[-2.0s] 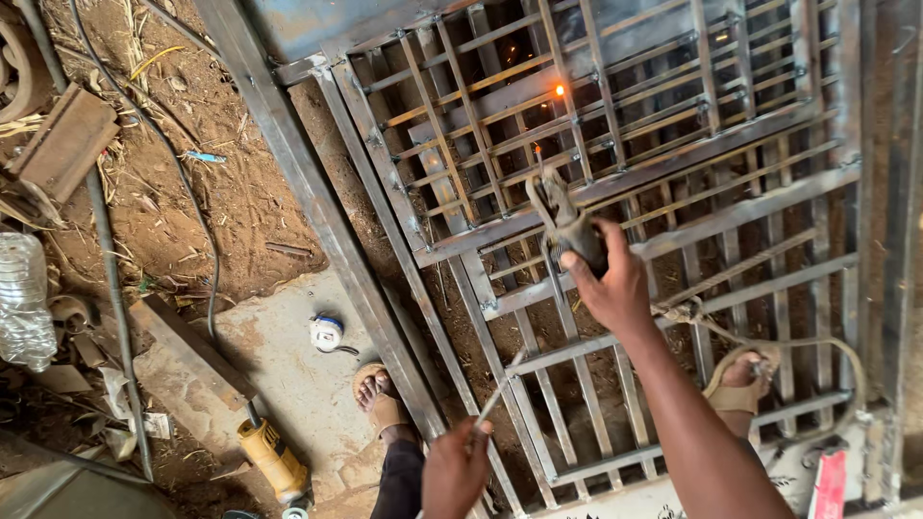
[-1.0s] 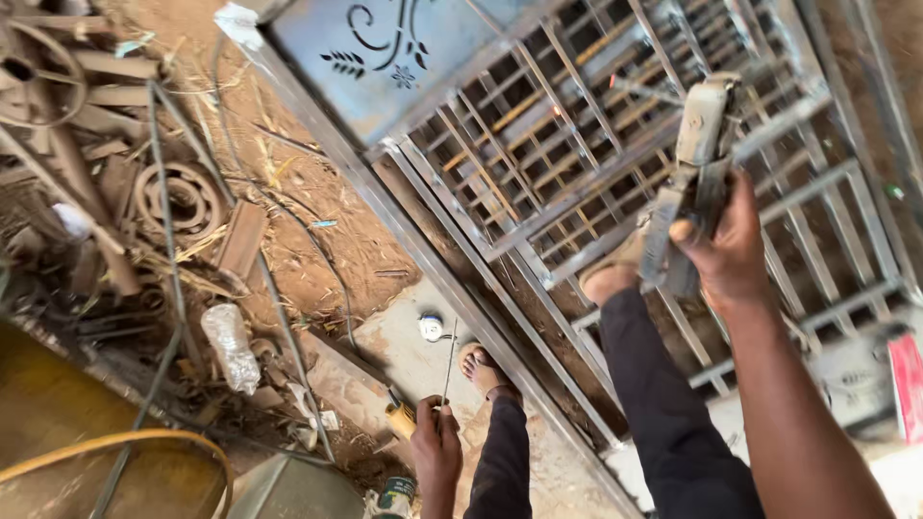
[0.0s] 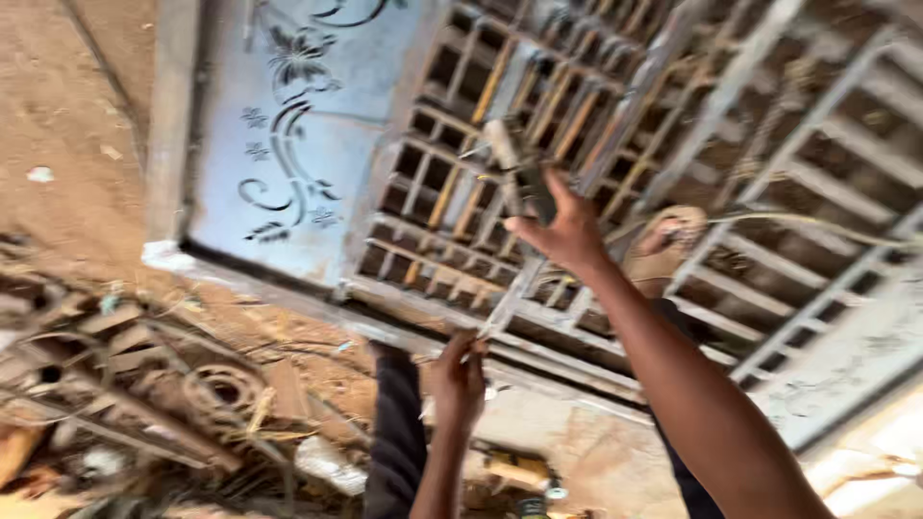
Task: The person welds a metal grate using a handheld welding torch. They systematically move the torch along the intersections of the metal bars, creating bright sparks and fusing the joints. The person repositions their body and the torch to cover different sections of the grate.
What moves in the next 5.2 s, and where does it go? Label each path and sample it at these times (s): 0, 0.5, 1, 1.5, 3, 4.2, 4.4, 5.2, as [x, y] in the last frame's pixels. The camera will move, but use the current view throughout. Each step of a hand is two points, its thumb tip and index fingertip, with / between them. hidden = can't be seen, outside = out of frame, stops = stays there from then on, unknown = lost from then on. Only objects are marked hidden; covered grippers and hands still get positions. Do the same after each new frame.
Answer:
welding electrode holder: [521, 173] [524, 170] [515, 177] [519, 184] [522, 182] [526, 157] [524, 155] [521, 151]
long welding rod: [487, 329] [533, 251] [535, 249] [537, 249] [537, 257] [548, 255] stops
left hand: [479, 350]/[481, 342] [525, 275]/[524, 274] [524, 270]/[524, 270] [525, 270]/[525, 267] [528, 270]/[531, 270] [539, 265]/[537, 264] [539, 258]/[538, 260] [540, 254]/[537, 261]
right hand: [517, 226]/[548, 168] [509, 222]/[539, 163] [500, 225]/[529, 167] [498, 226]/[533, 164] [502, 227]/[531, 169] [509, 202]/[537, 140] [506, 202]/[530, 147] [506, 201]/[537, 143]

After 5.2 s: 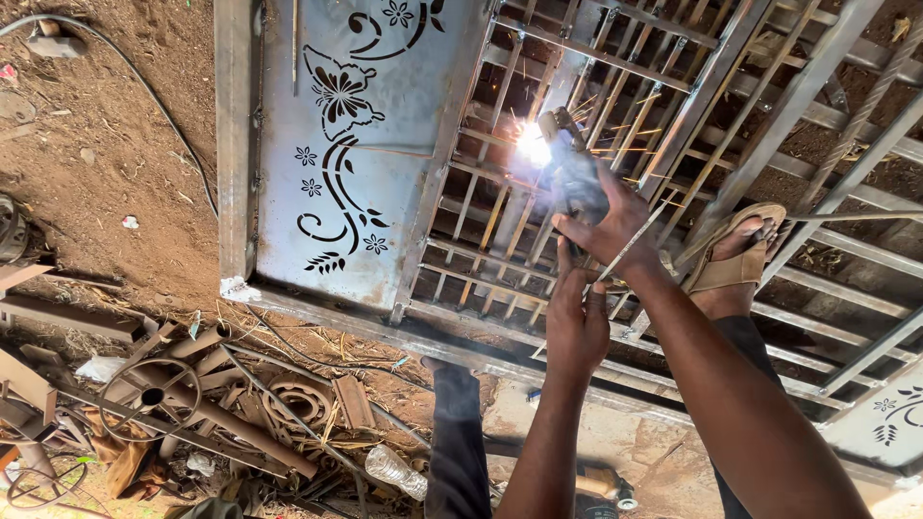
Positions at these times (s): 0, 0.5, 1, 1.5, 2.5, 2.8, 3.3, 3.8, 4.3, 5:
welding electrode holder: [573, 166] [571, 165] [579, 157] [525, 195] [520, 188] [520, 188] [519, 186] [513, 182] [514, 181] [522, 187]
long welding rod: [606, 272] [603, 269] [604, 275] [580, 276] [573, 280] [571, 279] stops
left hand: [600, 277]/[597, 283] [597, 273]/[595, 276] [600, 275]/[597, 282] [580, 297]/[587, 294] [571, 304]/[581, 303] stops
right hand: [559, 220]/[590, 156] [558, 218]/[583, 152] [556, 212]/[599, 142] [537, 241]/[555, 194] [527, 216]/[542, 173] [525, 214]/[543, 183] [525, 216]/[539, 181] [525, 212]/[544, 175] [523, 206]/[542, 170] [529, 207]/[545, 167]

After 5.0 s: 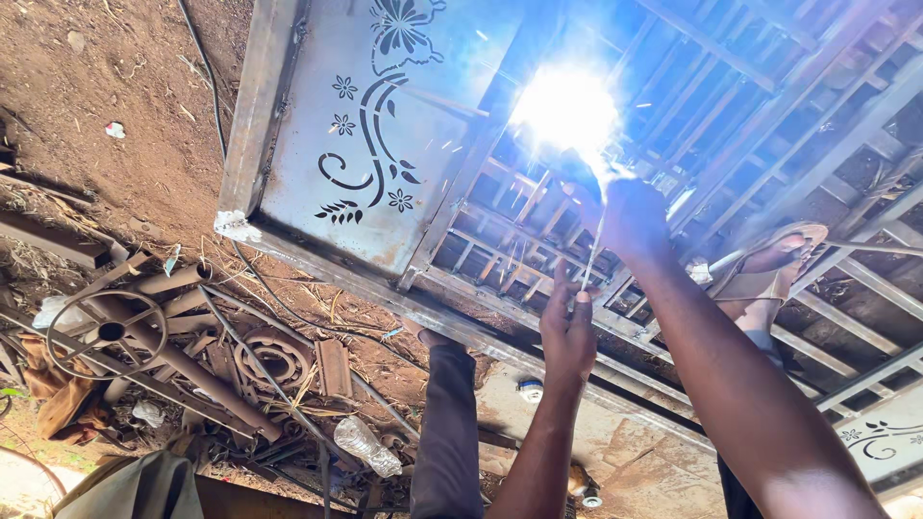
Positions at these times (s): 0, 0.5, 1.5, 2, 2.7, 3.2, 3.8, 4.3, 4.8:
welding electrode holder: [562, 166] [545, 187] [551, 183] [553, 183] [551, 181] [555, 184] [543, 205] [562, 262] [521, 311]
long welding rod: [588, 271] [587, 271] [583, 275] [585, 274] [583, 275] [585, 275] [573, 282] [575, 316] [536, 374]
left hand: [587, 294]/[597, 290] [585, 296]/[595, 294] [580, 297]/[590, 294] [581, 302]/[590, 298] [581, 298]/[591, 294] [583, 298]/[592, 294] [572, 303]/[580, 303] [568, 332]/[571, 335] [531, 383]/[530, 383]
right hand: [568, 188]/[590, 149] [558, 219]/[575, 182] [557, 212]/[575, 176] [555, 209]/[578, 176] [553, 208]/[579, 174] [559, 210]/[585, 176] [549, 240]/[578, 204] [574, 266]/[566, 263] [515, 349]/[523, 307]

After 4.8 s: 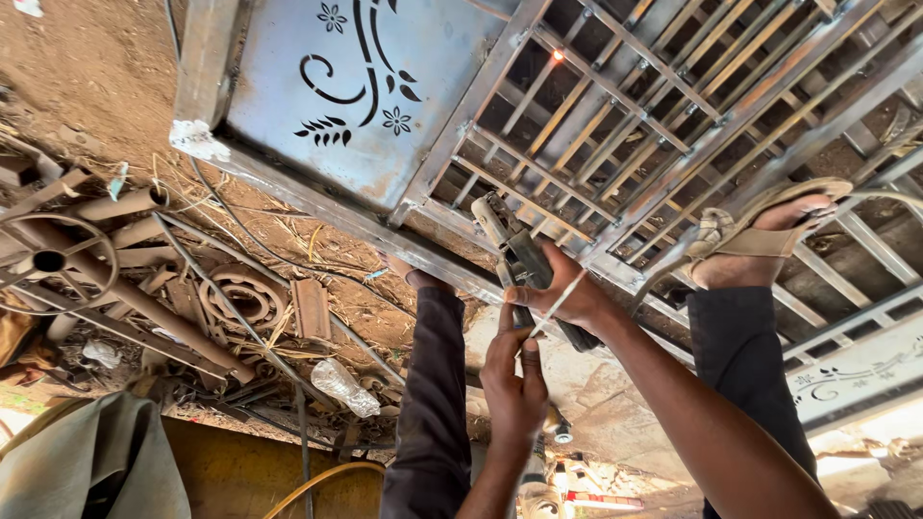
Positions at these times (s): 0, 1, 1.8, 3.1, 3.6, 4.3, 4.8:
welding electrode holder: [521, 259] [528, 203] [522, 205] [523, 206] [572, 195] [585, 194] [595, 179]
long welding rod: [539, 326] [545, 271] [542, 276] [542, 275] [590, 287] [489, 272] [502, 267]
left hand: [534, 336]/[532, 336] [538, 281]/[536, 287] [539, 283]/[537, 290] [539, 286]/[539, 292] [589, 291]/[588, 289] [491, 276]/[497, 276] [503, 277]/[512, 280]
right hand: [515, 299]/[522, 255] [510, 239]/[531, 220] [504, 245]/[530, 210] [506, 246]/[531, 205] [578, 215]/[571, 195] [582, 229]/[613, 195] [593, 216]/[620, 195]

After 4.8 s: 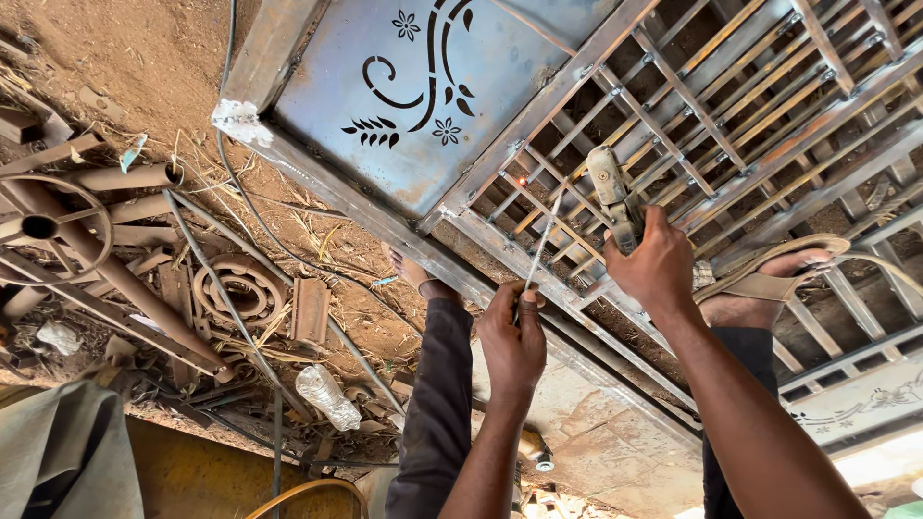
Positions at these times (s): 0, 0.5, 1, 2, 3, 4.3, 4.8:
welding electrode holder: [617, 202] [610, 202] [607, 206] [621, 263] [608, 270] [742, 322] [758, 312]
long welding rod: [529, 278] [530, 259] [532, 254] [498, 276] [479, 283] [618, 219] [648, 197]
left hand: [530, 288]/[537, 292] [522, 278]/[532, 273] [521, 275]/[532, 268] [492, 281]/[501, 268] [455, 282]/[482, 276] [750, 419]/[718, 362] [734, 417]/[725, 389]
right hand: [612, 238]/[641, 220] [612, 238]/[637, 220] [615, 242]/[638, 222] [624, 298]/[606, 274] [618, 317]/[624, 283] [714, 387]/[755, 311] [721, 372]/[773, 293]

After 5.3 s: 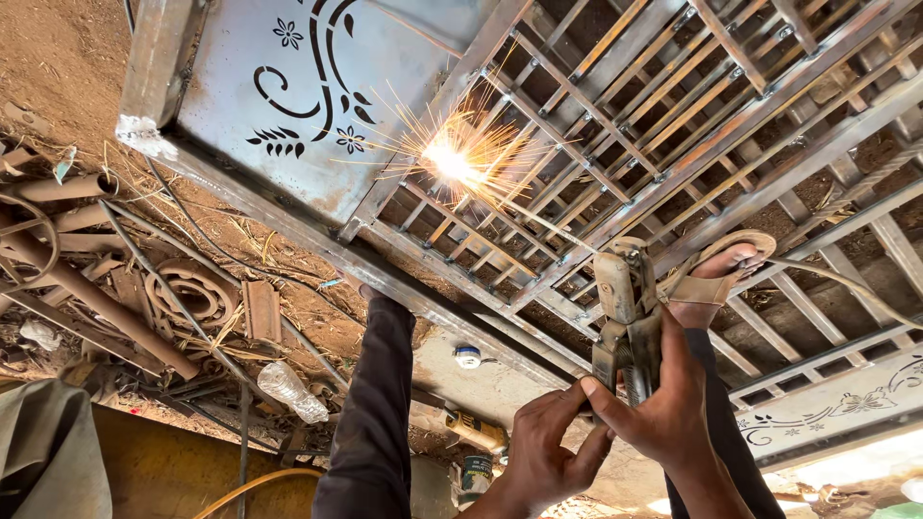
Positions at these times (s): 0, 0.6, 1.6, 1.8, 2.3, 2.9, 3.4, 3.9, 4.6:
long welding rod: [529, 213] [531, 211] [541, 214] [540, 213] [539, 213] [536, 210] [539, 212] [539, 209] [513, 223]
left hand: [609, 424]/[609, 399] [617, 431]/[608, 396] [625, 433]/[605, 380] [624, 434]/[611, 381] [629, 438]/[612, 384] [627, 430]/[611, 382] [630, 435]/[612, 388] [628, 430]/[614, 386] [624, 434]/[613, 402]

